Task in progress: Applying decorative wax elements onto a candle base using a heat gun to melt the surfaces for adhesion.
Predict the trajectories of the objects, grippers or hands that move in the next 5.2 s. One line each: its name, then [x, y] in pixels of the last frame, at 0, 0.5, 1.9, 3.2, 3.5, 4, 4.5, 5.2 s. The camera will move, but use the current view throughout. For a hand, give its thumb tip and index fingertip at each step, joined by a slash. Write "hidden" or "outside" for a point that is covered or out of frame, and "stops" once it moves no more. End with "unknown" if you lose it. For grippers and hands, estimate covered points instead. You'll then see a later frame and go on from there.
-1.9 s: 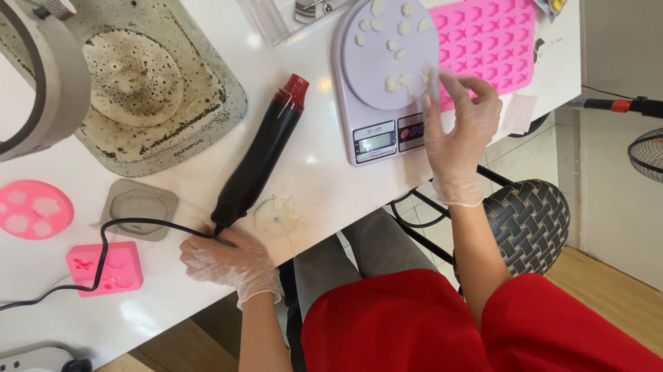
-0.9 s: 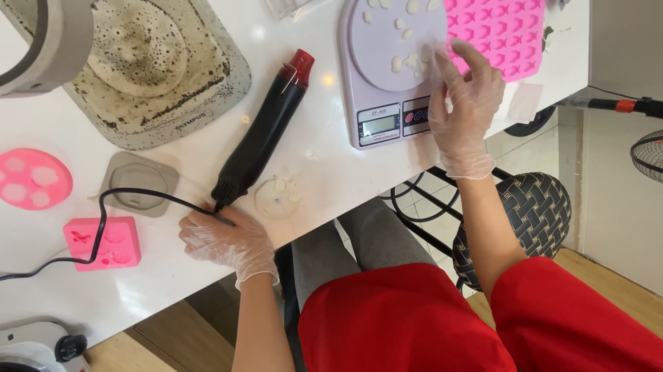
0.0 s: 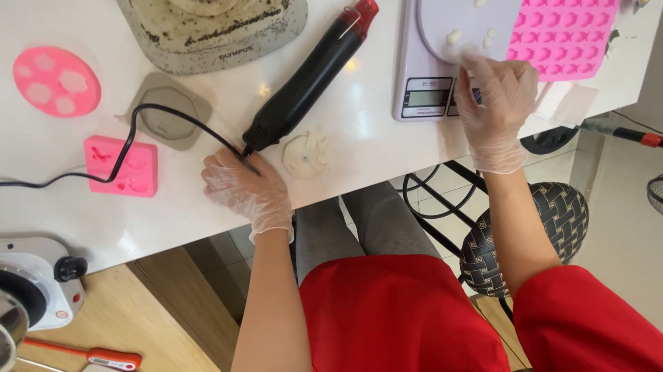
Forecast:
small white wax petal: [468, 54] [378, 166] [370, 180] [336, 173] [327, 167] [322, 163] stops
left hand: [249, 155]/[238, 152] [248, 138]/[238, 144] [241, 141]/[238, 147] [241, 137]/[232, 144] stops
right hand: [467, 60]/[469, 49] [377, 167]/[366, 145] [367, 185]/[365, 165] [335, 179]/[337, 166] [325, 173]/[333, 158] [320, 166]/[328, 155] [319, 168]/[330, 153] [320, 163]/[338, 157]

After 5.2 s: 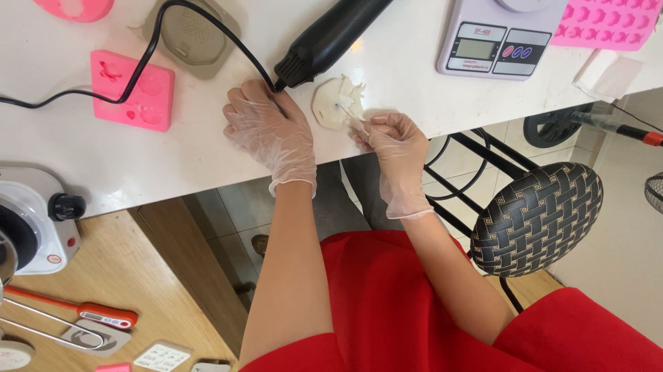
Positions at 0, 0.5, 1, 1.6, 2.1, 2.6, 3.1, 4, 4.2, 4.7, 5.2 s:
small white wax petal: [356, 124] [354, 123] [352, 115] [347, 119] [347, 120] [343, 126] [342, 122] hidden hidden hidden hidden
left hand: [272, 82]/[266, 91] [271, 84]/[266, 92] [270, 85]/[263, 93] [269, 88]/[265, 97] [282, 103]/[272, 108] [268, 91]/[260, 106] [270, 92]/[262, 100] [273, 96]/[272, 106] [275, 98]/[270, 103] stops
right hand: [357, 124]/[376, 120] [351, 119]/[376, 122] [346, 172]/[369, 168] [334, 173]/[359, 169] [333, 174]/[357, 171] [334, 180]/[356, 174] [338, 181]/[357, 172] [518, 112]/[528, 101] [587, 44]/[600, 32] [562, 2]/outside [546, 16]/[567, 6]

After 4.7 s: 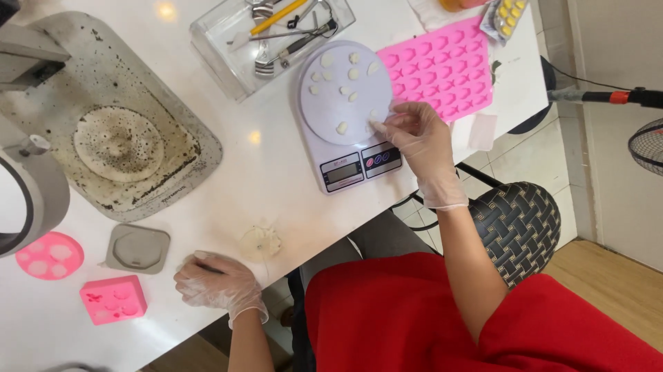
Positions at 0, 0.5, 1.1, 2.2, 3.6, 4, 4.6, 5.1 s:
small white wax petal: [342, 128] [342, 128] [342, 128] [342, 128] [342, 128] [342, 128] [341, 144] [308, 213]
left hand: [206, 255]/[205, 258] [207, 255]/[202, 258] [205, 254]/[200, 259] [208, 242]/[207, 250] [209, 253]/[212, 259] [212, 253]/[209, 259] [212, 252]/[215, 261] [223, 245]/[217, 251]
right hand: [379, 127]/[392, 109] [383, 126]/[395, 115] [385, 121]/[389, 116] [378, 122]/[379, 117] [346, 142]/[355, 125] [340, 148]/[344, 122] [337, 143]/[341, 142] [301, 217]/[304, 206]

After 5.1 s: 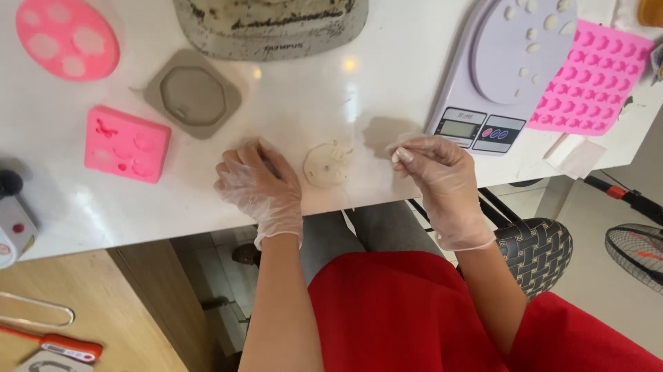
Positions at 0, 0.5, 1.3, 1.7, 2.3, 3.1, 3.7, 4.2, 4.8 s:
small white wax petal: [401, 155] [361, 169] [339, 185] [353, 172] [348, 163] [340, 159] stops
right hand: [399, 156]/[403, 145] [355, 173]/[362, 166] [339, 185]/[338, 181] [358, 175]/[359, 172] [348, 165]/[349, 163] [340, 159]/[343, 161] [337, 163]/[338, 163] [337, 165]/[351, 151] [333, 167]/[350, 160]

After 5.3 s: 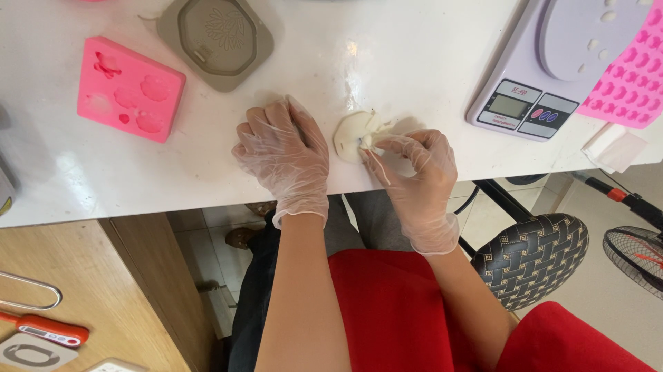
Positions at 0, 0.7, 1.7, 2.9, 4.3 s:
right hand: [364, 146]/[380, 145] [364, 142]/[383, 140] [366, 126]/[409, 98] [354, 133]/[419, 89] [357, 132]/[423, 91]

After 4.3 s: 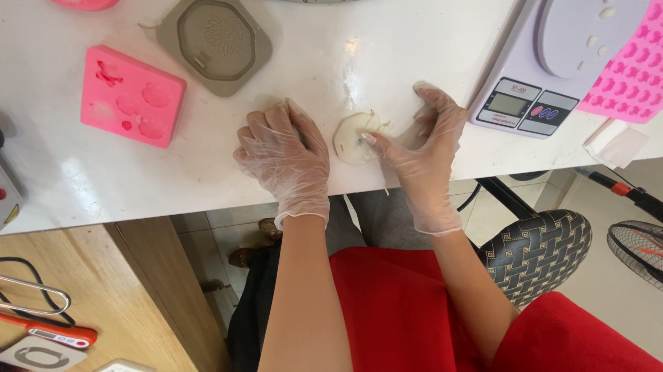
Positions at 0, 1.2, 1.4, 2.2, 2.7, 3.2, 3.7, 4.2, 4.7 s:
right hand: [356, 135]/[421, 92] [354, 132]/[419, 88] [355, 134]/[417, 89] [358, 132]/[415, 91] [357, 127]/[410, 90] [362, 115]/[410, 84] [355, 121]/[409, 83] [450, 85]/[432, 78] [458, 101]/[437, 95]

